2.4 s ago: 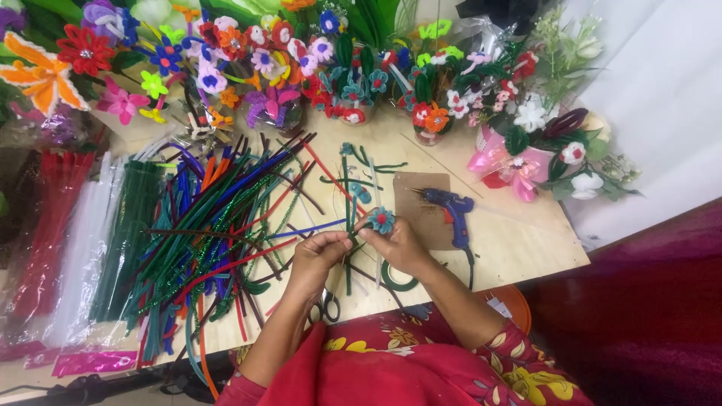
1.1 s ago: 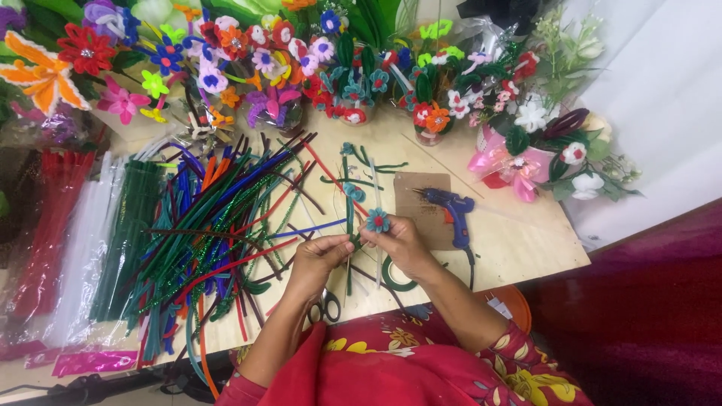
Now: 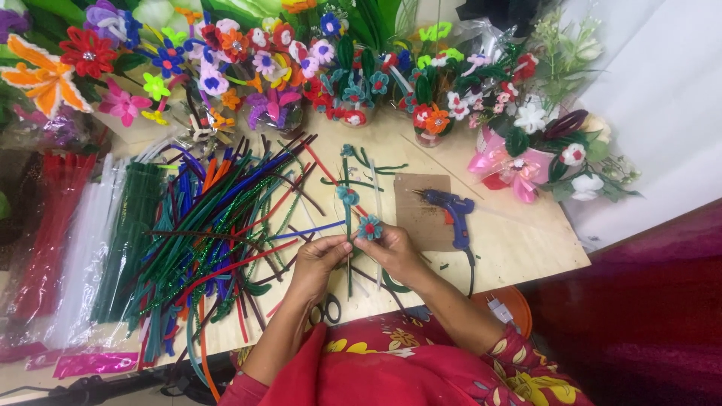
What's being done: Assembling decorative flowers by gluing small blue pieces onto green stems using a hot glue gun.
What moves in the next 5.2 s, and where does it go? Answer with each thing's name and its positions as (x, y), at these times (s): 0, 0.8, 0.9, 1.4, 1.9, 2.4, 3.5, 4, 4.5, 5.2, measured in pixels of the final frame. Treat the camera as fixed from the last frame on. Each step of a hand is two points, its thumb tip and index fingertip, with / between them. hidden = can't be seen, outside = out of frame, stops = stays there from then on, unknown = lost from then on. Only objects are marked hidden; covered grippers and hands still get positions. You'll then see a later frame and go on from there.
sprig of two teal pipe-cleaner flowers on green stems: (355, 224) (355, 226) (355, 226) (357, 226) (356, 225) (345, 218) (349, 211) stops
left hand: (352, 244)/(350, 235) (351, 244)/(351, 235) (351, 244)/(351, 236) (353, 243)/(353, 235) (355, 243)/(353, 235) (341, 239)/(340, 230) (345, 233)/(343, 222) (348, 235)/(348, 226) (346, 233)/(345, 224) (349, 241)/(343, 219)
right hand: (351, 240)/(353, 241) (351, 244)/(351, 239) (353, 245)/(352, 238) (351, 240)/(359, 248) (348, 239)/(360, 254) (375, 251)/(373, 244) (359, 226)/(359, 224) (347, 229)/(349, 226) (343, 233)/(346, 234) (340, 228)/(347, 231)

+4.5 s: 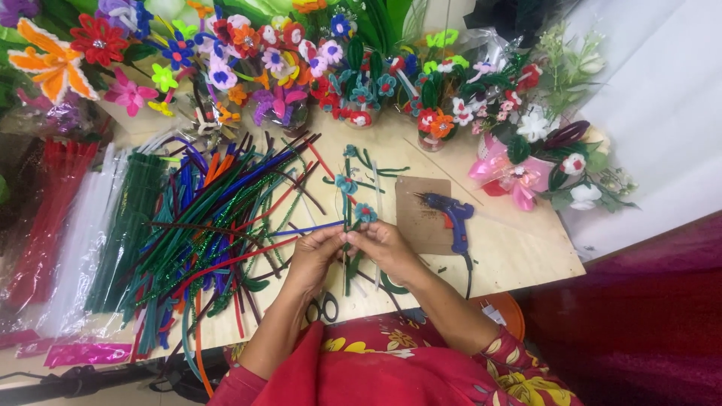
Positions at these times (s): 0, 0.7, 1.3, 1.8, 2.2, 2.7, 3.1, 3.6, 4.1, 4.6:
right hand: (346, 233)/(349, 233) (343, 227)/(351, 230) (349, 226)/(352, 227) (348, 227)/(352, 232) (359, 217)/(364, 221) (359, 216)/(365, 222) (356, 222)/(359, 225) (357, 230)/(356, 230) (353, 235)/(353, 229) (359, 231)/(356, 230)

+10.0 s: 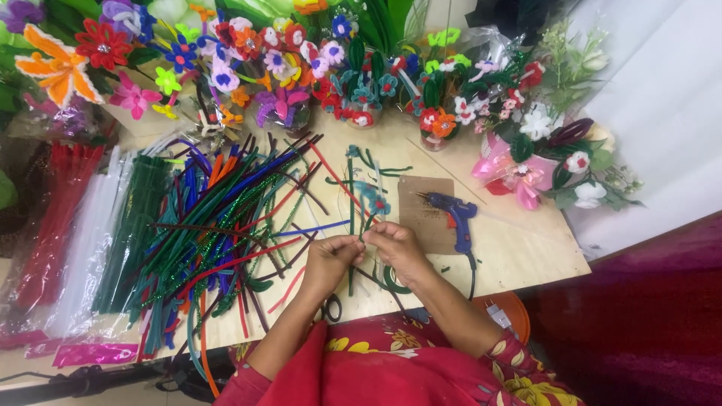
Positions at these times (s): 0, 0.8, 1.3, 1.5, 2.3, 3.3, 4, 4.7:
sprig of two teal pipe-cleaner flowers on green stems: (369, 211) (358, 211) (356, 209) (355, 209) (370, 213) (357, 208) (355, 205) (361, 209)
right hand: (364, 234)/(365, 234) (362, 236)/(359, 233) (363, 234)/(359, 233) (360, 236)/(360, 232) (368, 239)/(365, 236) (366, 235)/(361, 236) (363, 236)/(358, 232) (371, 210)/(370, 208)

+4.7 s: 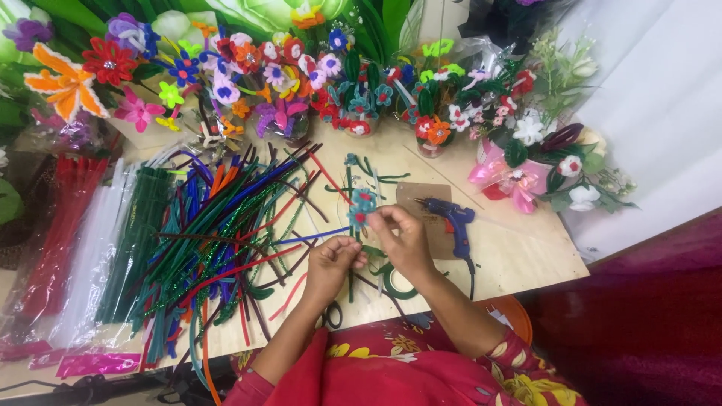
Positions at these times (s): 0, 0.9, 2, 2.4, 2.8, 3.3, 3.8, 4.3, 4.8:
sprig of two teal pipe-cleaner flowers on green stems: (360, 214) (350, 218) (339, 215) (343, 215) (333, 216) (328, 212) (329, 211) stops
left hand: (357, 246)/(360, 244) (354, 245)/(357, 243) (352, 242)/(355, 244) (353, 239)/(351, 238) (347, 242)/(348, 245) (344, 237)/(344, 232) (347, 234)/(347, 234) (339, 229)/(347, 227) (345, 235)/(344, 237)
right hand: (369, 215)/(368, 213) (364, 237)/(358, 228) (354, 247)/(351, 251) (348, 246)/(347, 243) (349, 254)/(345, 257) (347, 249)/(344, 249) stops

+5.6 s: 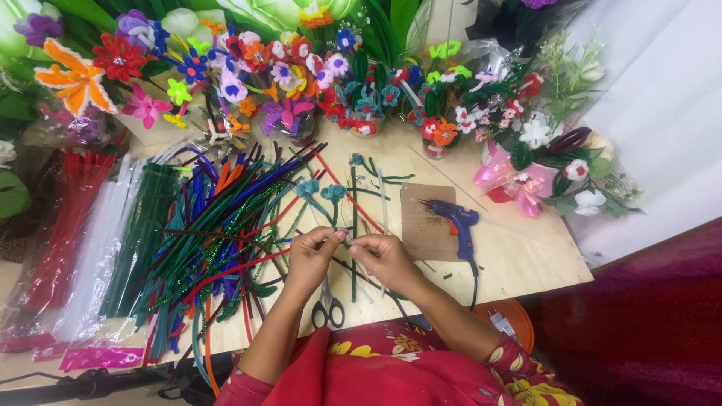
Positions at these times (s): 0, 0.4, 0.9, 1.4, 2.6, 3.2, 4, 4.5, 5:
sprig of two teal pipe-cleaner flowers on green stems: (326, 206) (315, 211) (319, 205) (329, 206) (319, 200) (304, 200) (319, 190) (311, 193) (304, 189)
small teal pipe-cleaner flower bud: (357, 159) (357, 159) (357, 159) (357, 159) (357, 159) (351, 153) (336, 153) (327, 153) (349, 164)
left hand: (346, 231)/(348, 232) (346, 231)/(352, 237) (347, 234)/(349, 235) (348, 240)/(347, 244) (351, 236)/(349, 235) (333, 238)/(330, 238) (344, 233)/(341, 231) (335, 239)/(333, 238) (326, 232)/(324, 230)
right hand: (352, 250)/(347, 246) (351, 248)/(343, 245) (354, 246)/(346, 251) (351, 250)/(350, 248) (350, 248)/(346, 249) (355, 162)/(351, 157) (388, 184)/(381, 176) (334, 160)/(328, 151) (344, 170)/(342, 161)

